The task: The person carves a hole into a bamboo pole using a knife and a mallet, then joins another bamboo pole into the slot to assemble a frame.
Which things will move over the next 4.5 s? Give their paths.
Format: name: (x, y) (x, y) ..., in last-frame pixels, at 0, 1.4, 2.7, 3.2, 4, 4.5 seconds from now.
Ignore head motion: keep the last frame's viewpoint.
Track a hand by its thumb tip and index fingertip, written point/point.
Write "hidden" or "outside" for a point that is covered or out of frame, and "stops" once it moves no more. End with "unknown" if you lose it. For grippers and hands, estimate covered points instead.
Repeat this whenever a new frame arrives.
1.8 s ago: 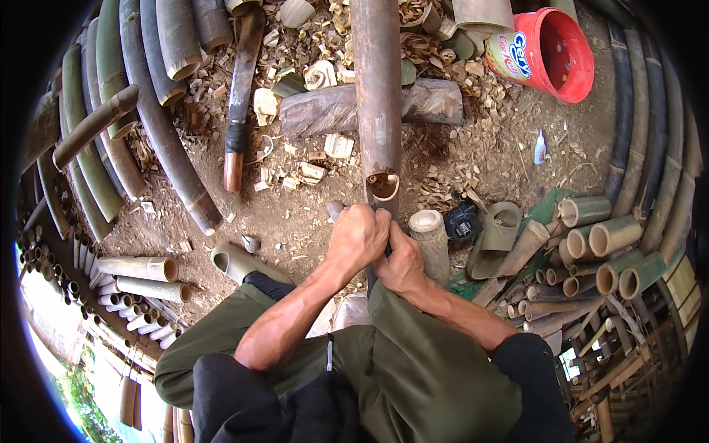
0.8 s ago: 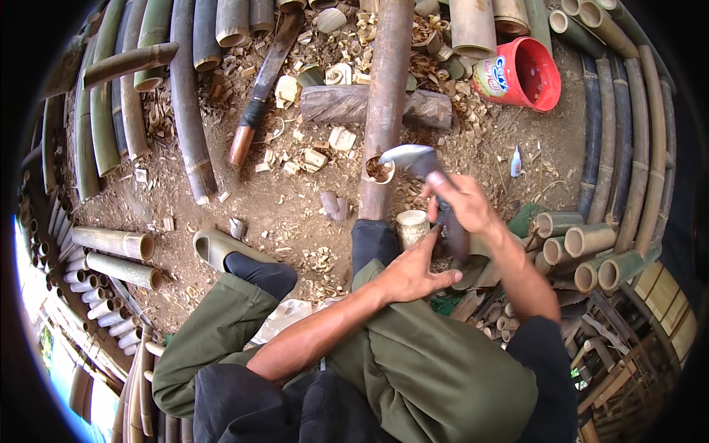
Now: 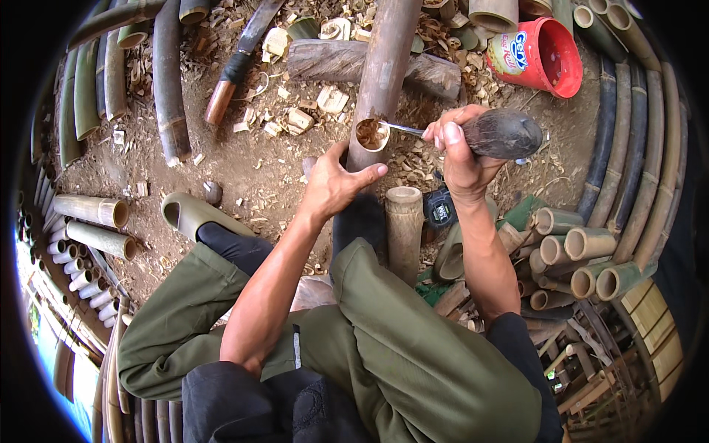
curved carving knife with dark handle: (471, 133) (392, 219) (441, 149) (430, 90) (450, 144) (450, 144)
dark bamboo pole with short crosspiece: (166, 44) (166, 44) (166, 44) (166, 44) (223, 91) (425, 292)
left hand: (386, 167)/(355, 147) (390, 164)/(378, 140) (377, 150)/(373, 142) (346, 131)/(326, 129) (280, 334)/(272, 223) (367, 390)/(395, 345)
right hand: (448, 125)/(456, 117) (373, 245)/(370, 232) (411, 153)/(417, 147) (415, 91)/(421, 86) (555, 155)/(506, 50) (496, 225)/(442, 141)

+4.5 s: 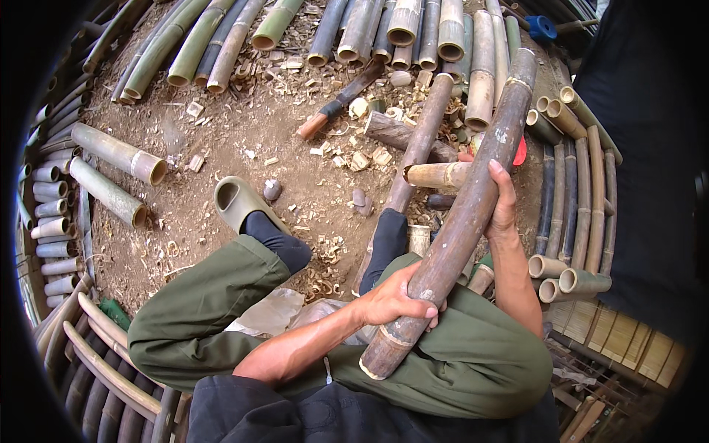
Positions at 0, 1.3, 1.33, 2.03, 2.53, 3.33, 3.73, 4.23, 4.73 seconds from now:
brown bamboo pole with one carved hole: (419, 150) (419, 150) (419, 150) (366, 133) (279, 204) (290, 197) (292, 194) (305, 197) (313, 196)
dark bamboo pole with short crosspiece: (471, 210) (460, 191) (464, 188) (411, 74) (275, 195) (247, 155) (255, 141) (260, 145) (241, 163)
pale bamboo mallet: (419, 241) (419, 241) (419, 241) (419, 241) (560, 304) (294, 103) (334, 87) (306, 132) (326, 100)
left hand: (435, 313)/(446, 280) (432, 291)/(424, 230) (432, 291)/(424, 229) (401, 122)/(397, 79) (240, 234)/(272, 184) (252, 179)/(226, 161) (263, 162)/(237, 142) (270, 170)/(247, 146) (282, 183)/(254, 157)
right hand: (496, 161)/(465, 158) (496, 143)/(474, 122) (503, 140)/(480, 117) (423, 287)/(434, 279) (539, 321)/(532, 300) (232, 160)/(281, 88) (277, 106)/(314, 75) (271, 153)/(290, 122) (293, 98)/(313, 105)

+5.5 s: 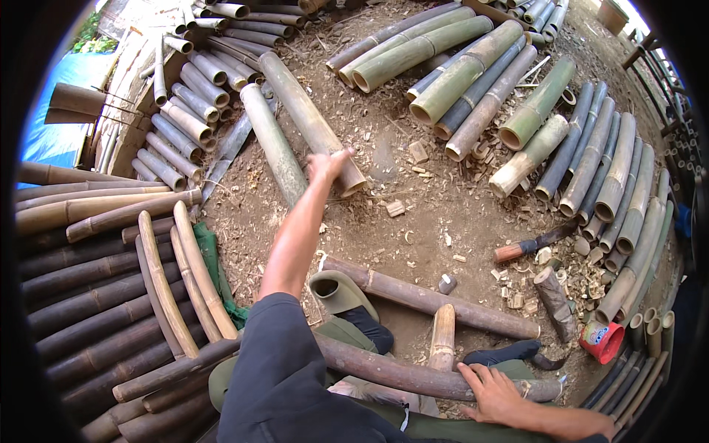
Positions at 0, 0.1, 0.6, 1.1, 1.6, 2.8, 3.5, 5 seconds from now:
brown bamboo pole with one carved hole: (438, 303) (440, 303) (558, 358) (638, 386) (640, 412) hidden (480, 272) (492, 201)
dark bamboo pole with short crosspiece: (421, 380) (418, 375) (525, 410) hidden hidden hidden (610, 348) (642, 281)
pale bamboo mallet: (530, 155) (530, 155) (530, 155) (530, 155) (530, 155) (530, 155) (530, 155) (582, 171)
thick pale bamboo tube with two holes: (308, 120) (315, 120) (375, 200) (398, 203) (450, 259) (472, 299) stops
left hand: (352, 152)/(310, 161) (363, 163)/(321, 165) (468, 221)/(482, 204) (415, 242)/(433, 219) (441, 249)/(458, 235) unknown
right hand: (460, 413)/(464, 364) (470, 408)/(475, 367) outside/(594, 423) unknown

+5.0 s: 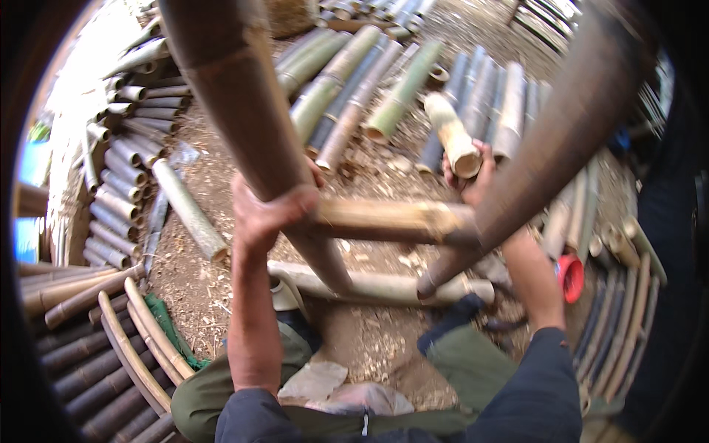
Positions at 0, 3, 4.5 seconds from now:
brown bamboo pole with one carved hole: (282, 194) (318, 275) (318, 189)
dark bamboo pole with short crosspiece: (515, 199) (531, 310) (523, 235)
left hand: (319, 195)/(313, 155) outside (350, 185)/(326, 153)

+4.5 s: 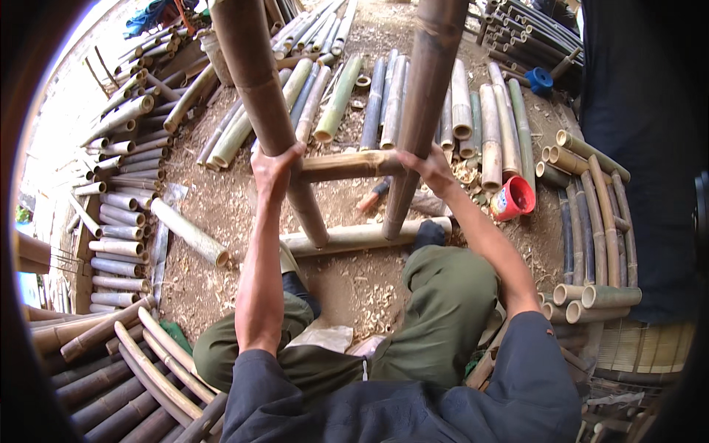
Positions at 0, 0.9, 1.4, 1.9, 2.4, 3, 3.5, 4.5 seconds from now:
brown bamboo pole with one carved hole: (284, 155) (354, 56) (482, 44) (399, 50) (482, 66) (438, 158) (409, 156) (412, 165)
dark bamboo pole with short crosspiece: (414, 144) (500, 127) (464, 93) (334, 72) (208, 85) (285, 160) (267, 161) (281, 169)
left hand: (300, 144)/(284, 138) (413, 38)/outside (446, 23)/(539, 2) unknown
right hand: (396, 158)/(403, 150) (558, 89)/(561, 90) (515, 130)/(539, 84) (386, 217)/(446, 129) (425, 172)/(434, 144) (404, 217)/(408, 197) (448, 297)/(463, 278) (450, 280)/(462, 262)

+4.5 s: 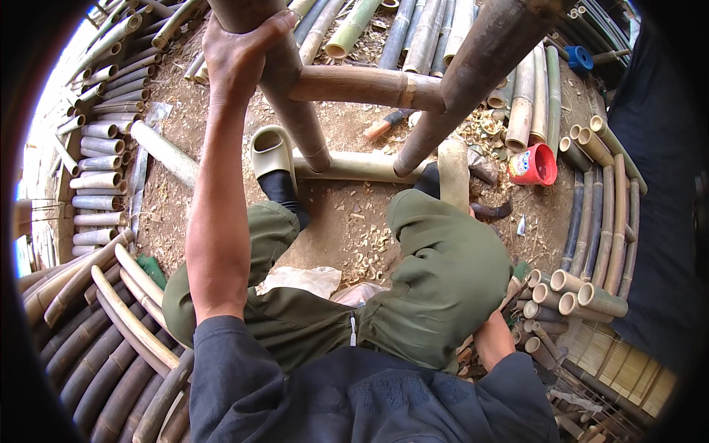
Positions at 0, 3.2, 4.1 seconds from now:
brown bamboo pole with one carved hole: (460, 94) (452, 122) (472, 110)
dark bamboo pole with short crosspiece: (277, 72) (275, 127) (281, 96)
left hand: (286, 18)/(272, 6) outside unknown

